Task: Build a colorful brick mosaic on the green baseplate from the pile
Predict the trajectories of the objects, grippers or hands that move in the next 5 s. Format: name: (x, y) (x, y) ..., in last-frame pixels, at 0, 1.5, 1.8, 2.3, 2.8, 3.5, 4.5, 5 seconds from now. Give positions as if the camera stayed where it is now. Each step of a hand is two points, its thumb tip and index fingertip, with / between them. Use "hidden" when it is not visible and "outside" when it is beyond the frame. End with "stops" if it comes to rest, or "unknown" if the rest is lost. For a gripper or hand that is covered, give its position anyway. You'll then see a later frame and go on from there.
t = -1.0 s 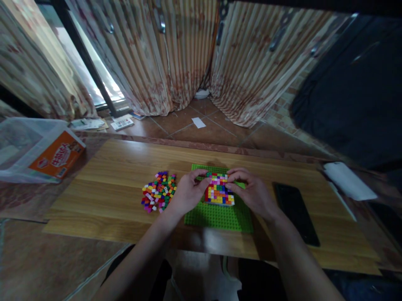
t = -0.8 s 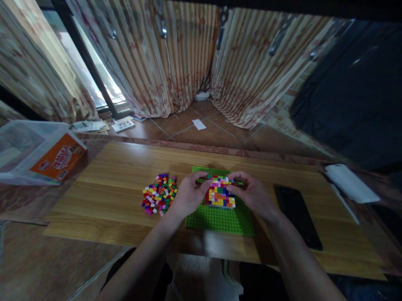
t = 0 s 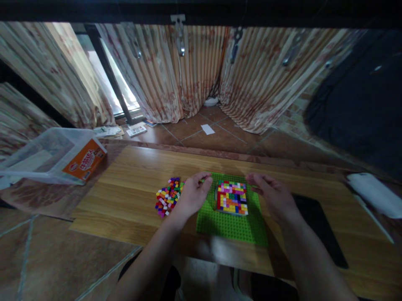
small yellow brick: (202, 180) (214, 184) (224, 184) (233, 184) (246, 194) hidden hidden hidden
left hand: (212, 179)/(214, 177) (215, 187)/(215, 187) (225, 187)/(224, 184) (226, 183)/(226, 190) (220, 184)/(220, 185) (219, 186)/(219, 185) (184, 183)/(187, 178) (185, 183)/(190, 181)
right hand: (252, 175)/(248, 177) (245, 178)/(240, 176) (230, 190)/(225, 184) (236, 186)/(232, 185) (249, 194)/(246, 197) (241, 194)/(240, 183) (254, 185)/(251, 178) (248, 183)/(245, 179)

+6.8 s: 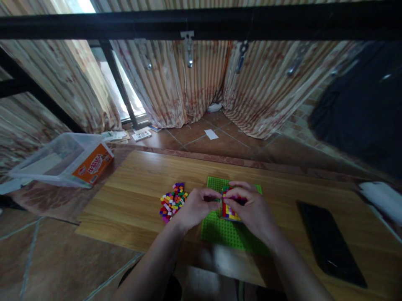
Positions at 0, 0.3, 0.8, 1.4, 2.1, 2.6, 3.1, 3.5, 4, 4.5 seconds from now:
left hand: (223, 206)/(225, 200) (221, 207)/(226, 203) (221, 205)/(225, 198) (220, 194)/(220, 185) (218, 192)/(215, 185) (215, 191)/(213, 188) (216, 190)/(215, 188) (216, 191)/(216, 192) (215, 191)/(218, 193) (210, 186)/(211, 189)
right hand: (226, 197)/(224, 198) (226, 197)/(224, 200) (225, 198)/(223, 201) (232, 191)/(226, 189) (265, 175)/(262, 173) (268, 175)/(268, 172) (281, 170)/(273, 175) (280, 169)/(272, 176) (274, 170)/(267, 176) (225, 186)/(229, 198)

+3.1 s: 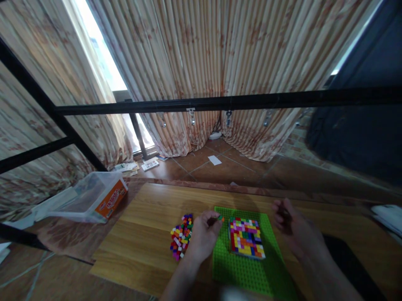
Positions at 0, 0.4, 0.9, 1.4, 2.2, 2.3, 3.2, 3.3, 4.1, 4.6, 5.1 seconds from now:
small orange brick: (222, 220) (225, 221) (226, 221) (226, 218) (226, 212) (227, 211) (243, 224) (241, 233) hidden hidden hidden
small green brick: (219, 217) (222, 218) (223, 219) (223, 216) (224, 210) (224, 210) (222, 214) (222, 215) (229, 222) (230, 219) (231, 218)
left hand: (224, 221)/(223, 219) (224, 223)/(225, 223) (224, 223)/(226, 224) (218, 217)/(219, 220) (227, 214)/(226, 211) (228, 214)/(227, 212) (226, 218)/(222, 216) (226, 219)/(223, 217) (229, 226)/(231, 225) (229, 224)/(231, 219) (232, 224)/(233, 216)
right hand: (282, 199)/(277, 205) (280, 199)/(275, 205) (275, 200)/(271, 206) (231, 218)/(236, 230) (230, 210)/(223, 210) (231, 210)/(224, 211) (245, 225)/(244, 224) (243, 231)/(241, 231) (237, 230)/(238, 232) (238, 226)/(236, 221) (236, 220)/(231, 220)

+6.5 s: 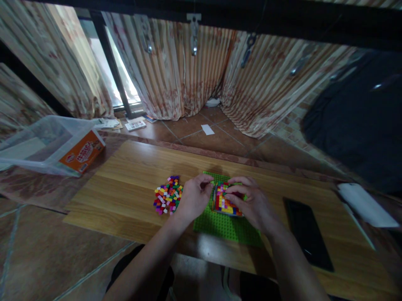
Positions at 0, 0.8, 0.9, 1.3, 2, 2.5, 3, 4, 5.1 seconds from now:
left hand: (211, 186)/(216, 182) (211, 186)/(217, 183) (211, 186)/(217, 183) (212, 186)/(216, 184) (222, 187)/(222, 183) (216, 189)/(220, 187) (216, 190)/(220, 187) (173, 165)/(173, 163) (155, 163)/(156, 161)
right hand: (227, 194)/(224, 197) (225, 193)/(225, 196) (225, 193)/(226, 195) (225, 194)/(225, 198) (229, 188)/(226, 187) (231, 195)/(230, 197) (229, 195)/(230, 193) (212, 192)/(210, 192) (175, 189)/(172, 189)

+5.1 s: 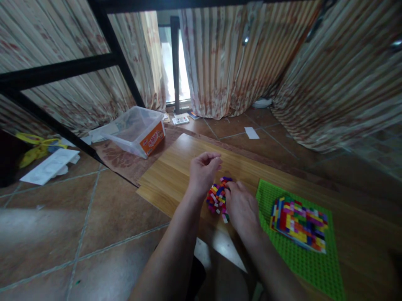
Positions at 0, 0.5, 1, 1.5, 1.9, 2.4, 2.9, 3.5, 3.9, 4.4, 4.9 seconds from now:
small green brick: hidden (236, 190) (264, 184) (312, 208) (308, 218) (302, 219) stops
small dark brick: hidden hidden hidden hidden hidden hidden hidden hidden (239, 215) (249, 208) (315, 213)
left hand: (223, 159)/(222, 157) (228, 161)/(228, 160) (249, 177)/(247, 181) (253, 180)/(249, 183) (261, 182)/(255, 187) (259, 182)/(255, 186) (256, 181)/(253, 185) (242, 174)/(242, 179) (240, 174)/(241, 181) (241, 174)/(242, 179) (244, 176)/(243, 179)
right hand: (228, 189)/(223, 188) (239, 192)/(234, 192) (267, 185)/(267, 180) (316, 211)/(311, 207) (314, 220)/(308, 219) (307, 218)/(307, 213) (307, 220)/(307, 213) (246, 224)/(241, 226) (243, 218)/(236, 218) (256, 213)/(247, 210) (322, 216)/(316, 214)

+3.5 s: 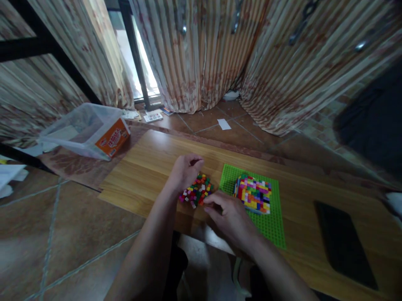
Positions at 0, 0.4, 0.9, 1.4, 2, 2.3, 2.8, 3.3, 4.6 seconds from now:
small dark brick: hidden (205, 200) (208, 191) (260, 185) (258, 190) (259, 192) hidden hidden hidden
right hand: (208, 206)/(203, 208) (208, 202)/(203, 203) (214, 194)/(207, 193) (263, 185)/(261, 185) (260, 191)/(260, 191) (260, 190)/(262, 188) (266, 188)/(264, 188) (237, 189)/(232, 189) (203, 196)/(199, 199)

